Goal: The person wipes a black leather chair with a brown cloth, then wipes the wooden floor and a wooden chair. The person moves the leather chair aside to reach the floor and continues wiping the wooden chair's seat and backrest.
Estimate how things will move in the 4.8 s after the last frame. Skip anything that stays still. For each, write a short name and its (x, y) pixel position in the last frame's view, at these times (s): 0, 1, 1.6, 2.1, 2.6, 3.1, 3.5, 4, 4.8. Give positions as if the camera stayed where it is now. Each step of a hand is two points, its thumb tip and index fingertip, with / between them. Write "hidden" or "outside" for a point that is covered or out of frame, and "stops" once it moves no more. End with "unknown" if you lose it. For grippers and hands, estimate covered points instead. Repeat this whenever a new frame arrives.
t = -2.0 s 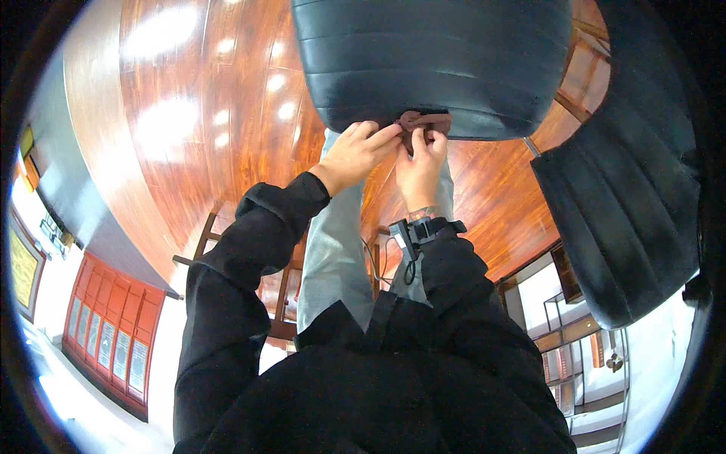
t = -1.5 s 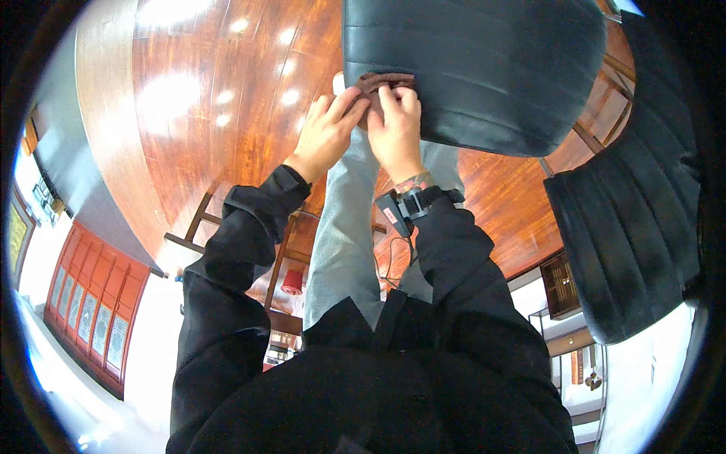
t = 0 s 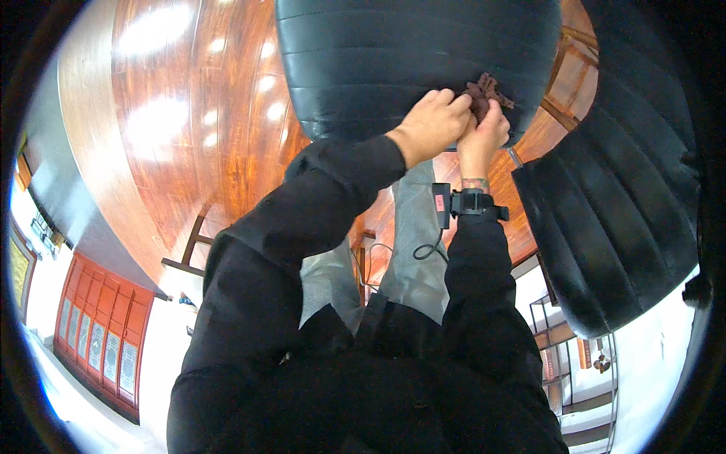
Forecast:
brown cloth: (483, 95) (459, 76) (534, 80) (560, 61) outside outside outside (559, 24) outside
left hand: (454, 127)/(463, 118) (423, 115)/(444, 98) (522, 110)/(530, 105) (542, 68)/(549, 66) outside outside outside (549, 45)/(554, 39) outside
right hand: (470, 110)/(489, 94) (459, 107)/(476, 84) (527, 110)/(541, 101) (535, 67)/(553, 68) outside outside outside (543, 44)/(557, 35) outside

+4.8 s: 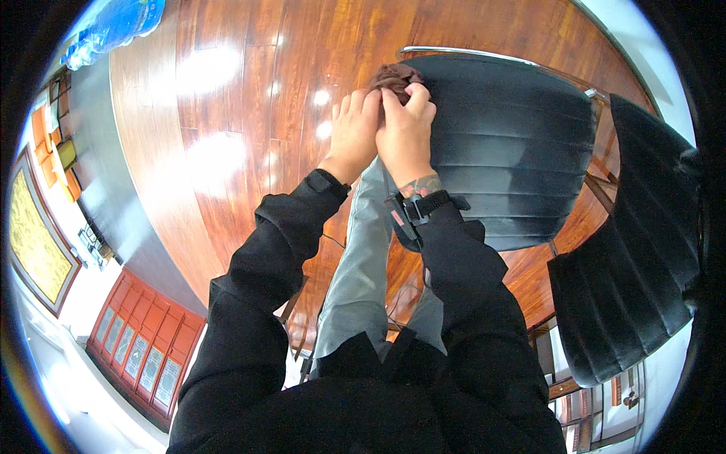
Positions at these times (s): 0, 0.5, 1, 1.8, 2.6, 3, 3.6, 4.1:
brown cloth: (394, 79) (507, 91) (576, 159) (412, 104) (556, 176) (537, 169) (428, 123) (397, 162)
left hand: (386, 116)/(384, 93) (503, 126)/(509, 113) (563, 184)/(574, 178) (384, 136)/(393, 117) (540, 207)/(554, 191) (512, 193)/(523, 177) (408, 158)/(404, 136) (391, 189)/(385, 173)
right hand: (389, 112)/(386, 91) (510, 125)/(514, 111) (557, 179)/(572, 172) (399, 136)/(403, 122) (538, 191)/(553, 183) (509, 179)/(522, 168) (407, 144)/(407, 132) (385, 190)/(381, 176)

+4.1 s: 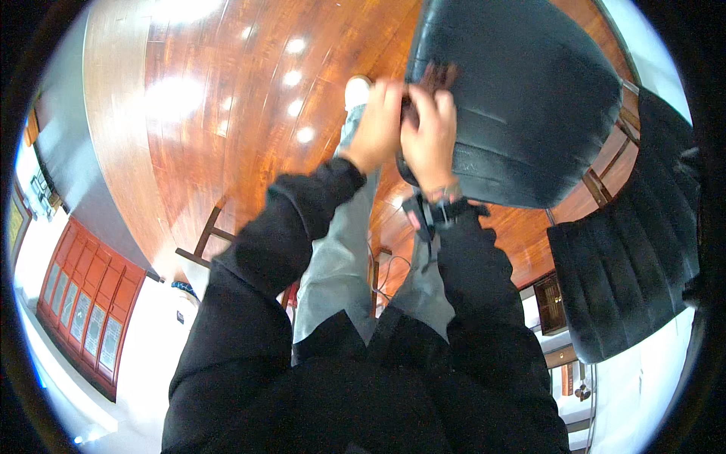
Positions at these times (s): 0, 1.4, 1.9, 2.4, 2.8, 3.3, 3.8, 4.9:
brown cloth: (429, 82) (495, 136) (409, 154) (461, 210) (500, 184) (361, 165) (467, 307) (579, 310)
left hand: (410, 112)/(409, 91) (455, 136)/(471, 129) (381, 175)/(391, 165) (442, 207)/(462, 198) (490, 182)/(500, 177) (350, 159)/(360, 153) (450, 320)/(518, 297) (579, 324)/(582, 295)
right hand: (406, 109)/(409, 90) (473, 151)/(483, 134) (407, 187)/(405, 171) (460, 219)/(469, 206) (499, 187)/(513, 181) (363, 177)/(369, 165) (450, 308)/(482, 280) (578, 298)/(589, 275)

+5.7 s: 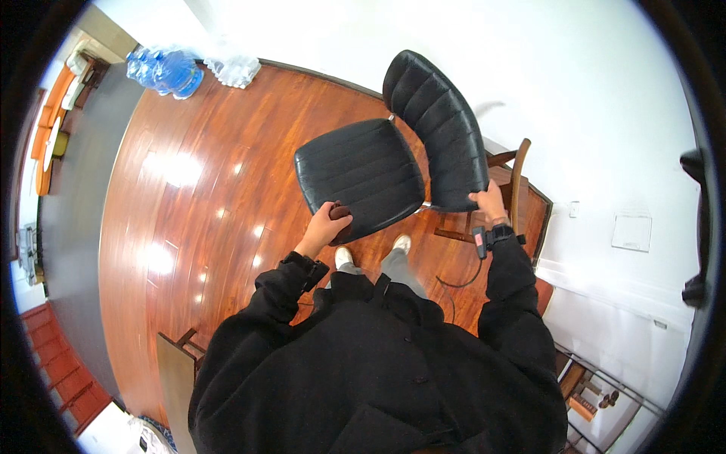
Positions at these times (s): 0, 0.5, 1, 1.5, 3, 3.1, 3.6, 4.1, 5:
brown cloth: (339, 215) (412, 128) (456, 89) (447, 76) (429, 74) (426, 78) (486, 143) (549, 242) (560, 249)
black leather chair: (366, 176) (379, 162) (380, 148) (382, 139) (405, 132) stops
left hand: (349, 217)/(341, 210) (425, 127)/(411, 120) (466, 94)/(454, 82) (457, 80)/(441, 59) (436, 75)/(434, 61) (432, 79)/(429, 67) (493, 145)/(496, 139) (559, 231)/(556, 234) (562, 249)/(563, 247)
right hand: (473, 196)/(477, 181) (478, 131)/(480, 124) (474, 109)/(473, 99) (467, 93)/(464, 85) (492, 83)/(490, 73) (496, 81)/(494, 71) (541, 175)/(543, 168) (558, 249)/(554, 242) (561, 251)/(559, 248)

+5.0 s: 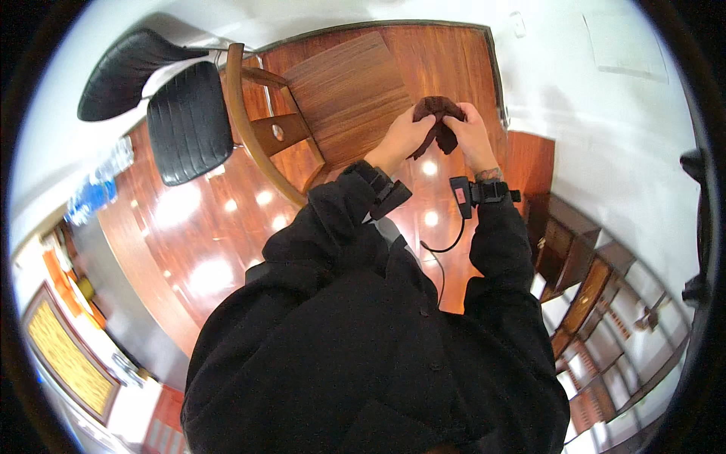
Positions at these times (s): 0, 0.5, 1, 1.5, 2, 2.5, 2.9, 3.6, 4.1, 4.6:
brown cloth: (438, 116) (428, 75) (393, 95) (385, 99) (386, 97) (368, 59) (392, 98) (382, 144) (354, 124) (373, 64)
left hand: (431, 117)/(441, 109) (419, 93)/(413, 95) (388, 109)/(376, 105) (388, 117)/(380, 106) (401, 118)/(393, 104) (383, 73)/(374, 62) (407, 124)/(401, 111) (407, 168)/(392, 159) (367, 140)/(355, 132) (391, 83)/(377, 72)
right hand: (445, 117)/(446, 109) (440, 73)/(438, 66) (404, 86)/(392, 79) (388, 84)/(377, 83) (398, 95)/(387, 94) (378, 54)/(362, 49) (404, 109)/(387, 100) (392, 149)/(382, 151) (370, 119)/(349, 120) (388, 60)/(369, 55)

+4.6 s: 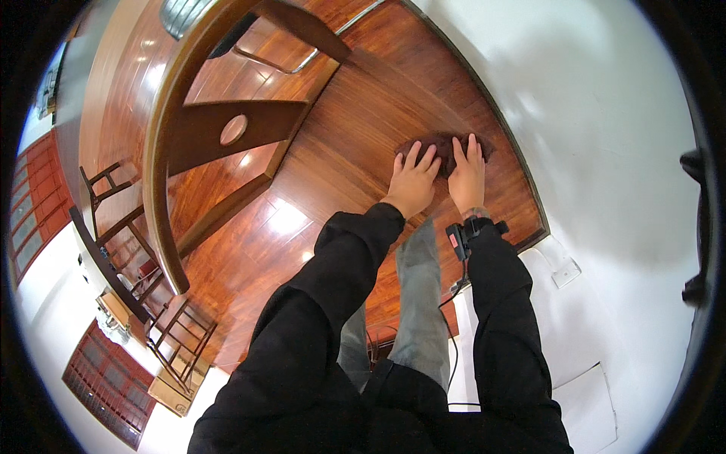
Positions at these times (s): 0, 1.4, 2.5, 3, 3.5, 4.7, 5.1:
brown cloth: (445, 149) (446, 177) (328, 195) (409, 186) (437, 167) (324, 184) (340, 175)
left hand: (430, 185)/(436, 160) (443, 219)/(442, 192) (321, 227)/(318, 207) (393, 218)/(399, 197) (425, 201)/(429, 180) (305, 210)/(307, 190) (292, 225)/(298, 213)
right hand: (460, 165)/(456, 138) (456, 196)/(450, 170) (328, 221)/(321, 197) (418, 201)/(416, 178) (440, 187)/(443, 163) (325, 200)/(320, 177) (352, 187)/(347, 167)

